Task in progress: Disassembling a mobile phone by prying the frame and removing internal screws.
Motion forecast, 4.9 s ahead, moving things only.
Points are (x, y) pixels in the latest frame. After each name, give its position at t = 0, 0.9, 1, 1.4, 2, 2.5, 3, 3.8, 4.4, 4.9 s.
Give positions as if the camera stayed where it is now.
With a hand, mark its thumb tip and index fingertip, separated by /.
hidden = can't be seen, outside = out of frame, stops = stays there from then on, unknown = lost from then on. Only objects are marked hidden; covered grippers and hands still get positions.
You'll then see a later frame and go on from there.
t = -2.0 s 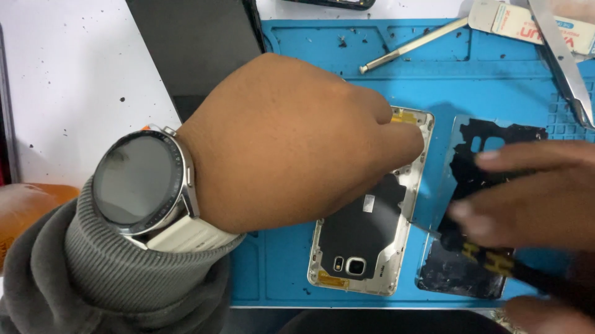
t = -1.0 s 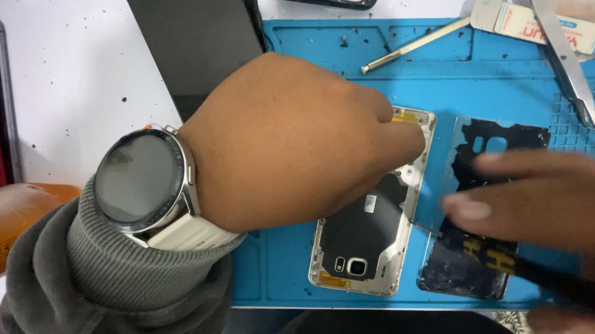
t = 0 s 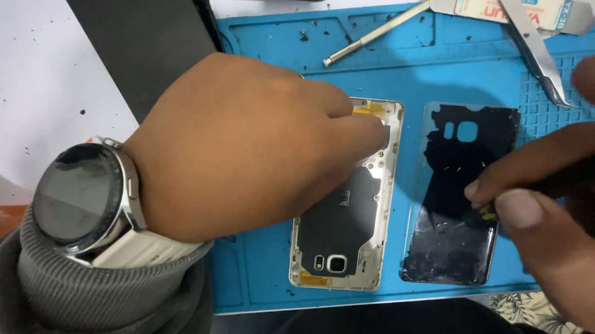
black and yellow screwdriver: (493, 210) (528, 197) (510, 189) (493, 164) (485, 167) (502, 178) (495, 181) (488, 231) (484, 226) (482, 232)
left hand: (341, 146)/(322, 148) (320, 149)/(329, 150) (320, 149)/(344, 140) (310, 154)/(333, 149) (314, 152)/(336, 147) (311, 153)/(334, 146) (311, 152)/(336, 144) (314, 150)/(330, 148) (321, 149)/(328, 147) (324, 142)/(331, 147)
right hand: (494, 183)/(474, 195) (544, 177)/(499, 159) (535, 171)/(483, 157) (516, 153)/(470, 129) (507, 157)/(464, 130) (525, 160)/(480, 144) (519, 162)/(475, 149) (485, 231)/(454, 184) (503, 260)/(472, 179) (509, 255)/(472, 202)

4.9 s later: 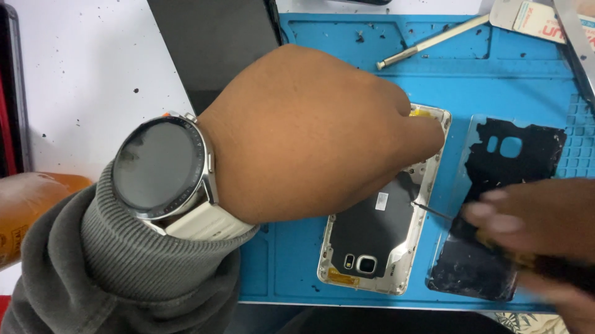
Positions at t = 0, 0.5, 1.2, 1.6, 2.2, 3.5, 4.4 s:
black and yellow screwdriver: (505, 250) (507, 235) (512, 255) (501, 249) hidden (589, 173) (534, 166)
left hand: (364, 146)/(373, 150) (363, 149)/(372, 154) (366, 150)/(371, 158) (356, 152)/(371, 151) (352, 153)/(354, 163) (344, 155)/(360, 160) (342, 152)/(364, 159)
right hand: (532, 276)/(498, 219) (539, 293)/(482, 195) (486, 229)/(468, 214) (520, 255)/(492, 218) unknown

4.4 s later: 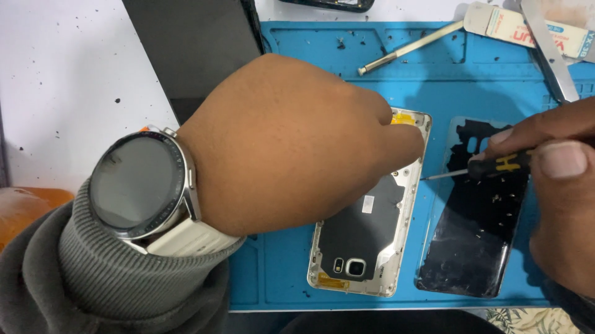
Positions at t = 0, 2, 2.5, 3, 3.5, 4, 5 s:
black and yellow screwdriver: (519, 161) hidden hidden (487, 192) (480, 197) (487, 184) outside
opened silver-framed phone: (366, 203) (362, 202) (364, 204) (366, 205) (366, 205) (367, 204) (386, 208)
left hand: (333, 154)/(355, 160) (328, 161)/(353, 158) (346, 154)/(361, 154) (332, 167)/(356, 166) (342, 169)/(369, 177) (365, 177)/(361, 181) (402, 192)/(435, 176)

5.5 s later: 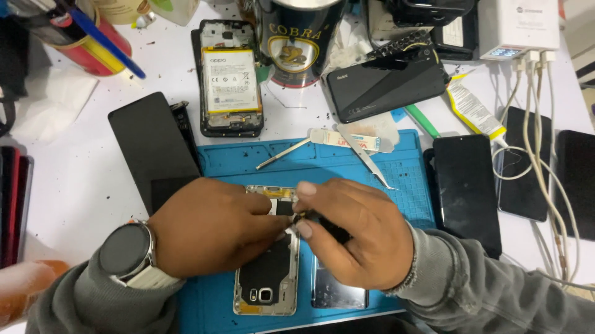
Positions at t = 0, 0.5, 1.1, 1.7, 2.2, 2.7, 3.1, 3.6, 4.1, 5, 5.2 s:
black and yellow screwdriver: (321, 223) (351, 185) (355, 187) (356, 212) (335, 185) (304, 198) (300, 200) (303, 218) (348, 179) (318, 197) (315, 197)
left hand: (276, 238)/(279, 228) (284, 243)/(286, 229) (284, 241)/(277, 235) (269, 205)/(256, 200) (266, 215)/(243, 197) (275, 229)/(254, 210) (274, 227)/(250, 211) (275, 227)/(253, 210) (276, 226)/(256, 207) stops
right hand: (306, 222)/(304, 184) (336, 181)/(370, 115) (371, 201)/(347, 188) (359, 225)/(371, 217) (340, 204)/(336, 181) (306, 207)/(304, 193) (303, 205)/(296, 197) (311, 219)/(294, 199) (360, 180)/(355, 137) (318, 215)/(326, 155) (320, 217)/(332, 159)

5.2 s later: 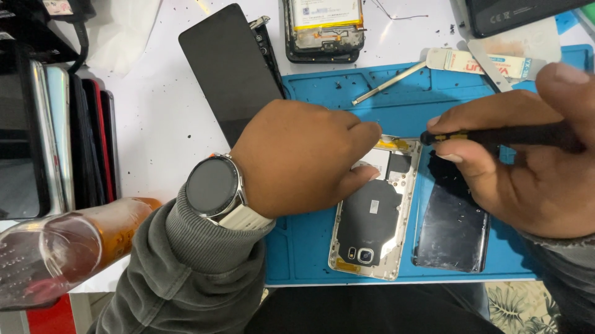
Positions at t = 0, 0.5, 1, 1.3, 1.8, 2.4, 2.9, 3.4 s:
black and yellow screwdriver: (452, 136) (430, 136) (433, 121) (442, 125) (434, 132) (430, 134) (432, 128) hidden
left hand: (371, 175)/(351, 151) (369, 174)/(356, 147) (371, 174)/(344, 154) (370, 174)/(350, 149) (371, 175)/(353, 150) (371, 175)/(356, 149) (370, 174)/(364, 142) (372, 173)/(352, 151)
right hand: (448, 164)/(506, 76) (431, 176)/(435, 90) (434, 126)/(443, 48) (459, 138)/(475, 37) (424, 161)/(442, 97) (423, 159)/(432, 104) (452, 151)/(455, 66) (408, 158)/(419, 123)

